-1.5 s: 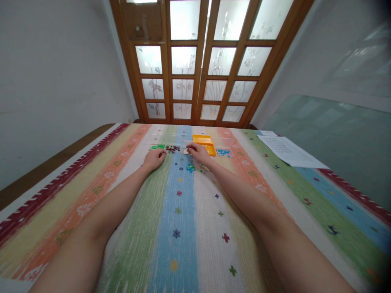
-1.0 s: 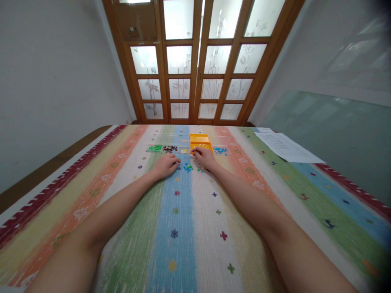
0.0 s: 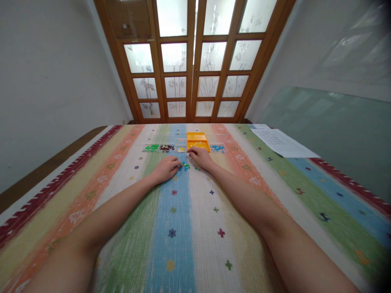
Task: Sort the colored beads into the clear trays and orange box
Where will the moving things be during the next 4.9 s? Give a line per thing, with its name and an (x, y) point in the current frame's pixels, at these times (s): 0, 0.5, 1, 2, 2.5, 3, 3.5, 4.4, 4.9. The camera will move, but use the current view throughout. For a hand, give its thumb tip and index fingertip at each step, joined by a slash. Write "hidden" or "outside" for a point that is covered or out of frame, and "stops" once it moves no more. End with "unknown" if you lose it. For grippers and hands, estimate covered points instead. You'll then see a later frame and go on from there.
green bead: (181, 165) (181, 166) (177, 164) (156, 149) (148, 147) (149, 148) hidden hidden hidden
left hand: (179, 168)/(183, 168) (179, 169)/(183, 168) (177, 165)/(178, 164) (157, 152)/(158, 150) (148, 149)/(148, 147) (149, 150)/(150, 148) (155, 152)/(157, 151) (178, 164)/(179, 164) (179, 159)/(180, 160)
right hand: (191, 153)/(186, 153) (190, 154)/(185, 154) (187, 157)/(182, 157) (174, 169)/(170, 169) (175, 168)/(172, 169) (176, 166)/(173, 166) (179, 156)/(174, 154) (186, 162)/(187, 164) (187, 164)/(187, 165)

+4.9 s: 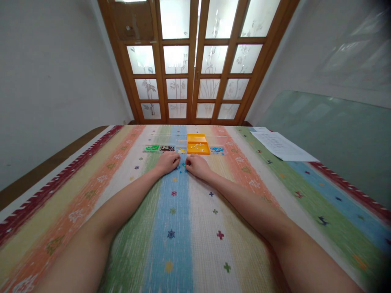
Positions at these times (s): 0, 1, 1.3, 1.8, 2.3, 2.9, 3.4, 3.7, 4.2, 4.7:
blue bead: (186, 165) (184, 167) (185, 166) (204, 147) hidden hidden hidden hidden hidden hidden
blue bead: hidden hidden hidden hidden hidden hidden (196, 168) (198, 170) (210, 148) (211, 148)
right hand: (187, 166)/(187, 166) (185, 167)/(186, 167) (186, 166)/(186, 167) (205, 148)/(204, 148) (202, 154)/(201, 155) (200, 163)/(198, 164) (199, 169)/(198, 169) (201, 172)/(200, 173) (211, 149)/(212, 150) (214, 149)/(211, 149)

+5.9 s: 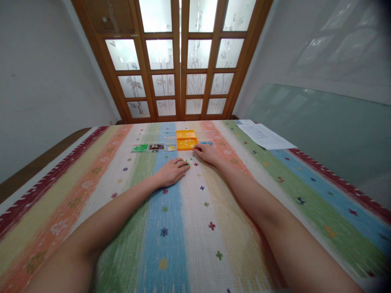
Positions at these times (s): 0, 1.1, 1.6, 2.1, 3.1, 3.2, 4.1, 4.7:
green bead: (185, 167) (143, 145) hidden hidden hidden hidden hidden hidden
blue bead: hidden hidden hidden (176, 164) (172, 161) (172, 160) (184, 145) hidden
left hand: (186, 174)/(191, 168) (145, 149)/(147, 144) (159, 155)/(162, 151) (164, 159)/(168, 157) (164, 160)/(168, 158) (165, 160)/(168, 158) (169, 162)/(172, 163) (165, 160)/(167, 161)
right hand: (194, 150)/(194, 152) (195, 151)/(194, 153) (189, 157)/(186, 157) (177, 166)/(173, 163) (175, 162)/(173, 163) (174, 161)/(173, 163) (186, 146)/(184, 147) (172, 167)/(172, 169)

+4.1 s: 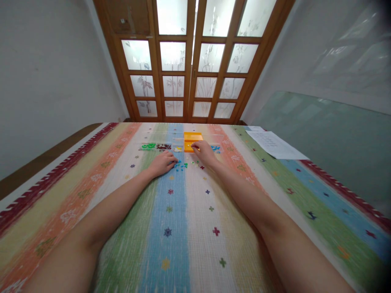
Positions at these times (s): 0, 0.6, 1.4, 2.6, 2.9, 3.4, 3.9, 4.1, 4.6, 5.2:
blue bead: hidden (178, 167) (214, 144) hidden hidden hidden hidden hidden hidden hidden
green bead: hidden hidden (178, 164) (147, 143) (145, 145) (143, 149) (140, 152) (140, 153) (141, 150) (143, 145)
left hand: (175, 163)/(179, 163) (172, 160)/(174, 161) (178, 165)/(180, 165) (147, 141)/(145, 141) (148, 142)/(146, 140) (143, 143)/(144, 144) unknown
right hand: (194, 148)/(191, 149) (178, 168)/(178, 169) (215, 143)/(214, 145) (201, 150)/(199, 151) (198, 151)/(196, 153) (190, 159)/(188, 161) stops

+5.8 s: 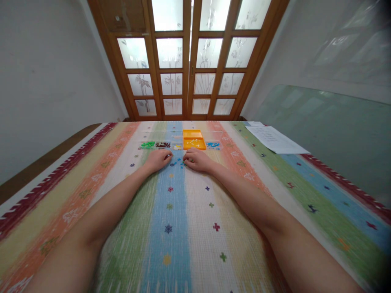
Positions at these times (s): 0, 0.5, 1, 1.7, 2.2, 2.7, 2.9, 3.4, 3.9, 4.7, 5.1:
blue bead: hidden (178, 164) (180, 160) (202, 143) hidden hidden hidden hidden hidden hidden hidden
blue bead: hidden hidden hidden hidden hidden (178, 160) (179, 161) (191, 147) (210, 139) hidden hidden
left hand: (171, 157)/(172, 158) (169, 156)/(169, 157) (170, 156)/(170, 157) (173, 159)/(174, 160) (172, 159)/(172, 160) (172, 159)/(172, 160) (172, 159)/(172, 160) (172, 159)/(172, 160) (180, 163)/(183, 162) (182, 166)/(187, 167) (179, 163)/(184, 165)
right hand: (185, 162)/(183, 162) (179, 167)/(177, 166) (183, 161)/(180, 161) (204, 144)/(201, 145) (181, 162)/(178, 159) (181, 163)/(178, 162) (181, 163)/(179, 163) (193, 149)/(191, 149) (213, 140)/(210, 140) (201, 147)/(198, 147) (201, 147)/(198, 148)

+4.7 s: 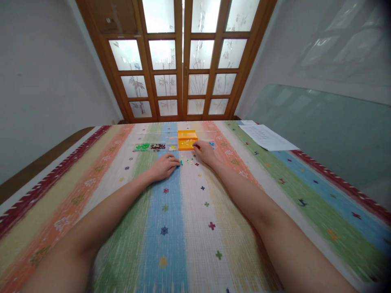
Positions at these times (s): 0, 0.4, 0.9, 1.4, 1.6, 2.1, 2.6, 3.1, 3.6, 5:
green bead: (180, 164) (177, 164) (147, 143) hidden hidden hidden hidden hidden hidden hidden
blue bead: hidden hidden hidden hidden (172, 167) (171, 168) (189, 147) (197, 142) hidden hidden
blue bead: hidden hidden hidden hidden hidden hidden hidden hidden (178, 167) (208, 141)
left hand: (177, 167)/(183, 167) (174, 163)/(179, 166) (144, 146)/(149, 144) (139, 148)/(144, 144) (141, 148)/(145, 146) (150, 151)/(154, 150) (157, 153)/(161, 154) (162, 156)/(166, 156) (162, 157)/(166, 157) (179, 170)/(184, 168)
right hand: (196, 147)/(192, 147) (196, 147)/(192, 148) (195, 148)/(192, 148) (181, 157)/(179, 157) (174, 167)/(171, 165) (172, 170)/(171, 170) (190, 147)/(189, 149) (198, 144)/(196, 146) (180, 168)/(178, 168) (209, 142)/(208, 141)

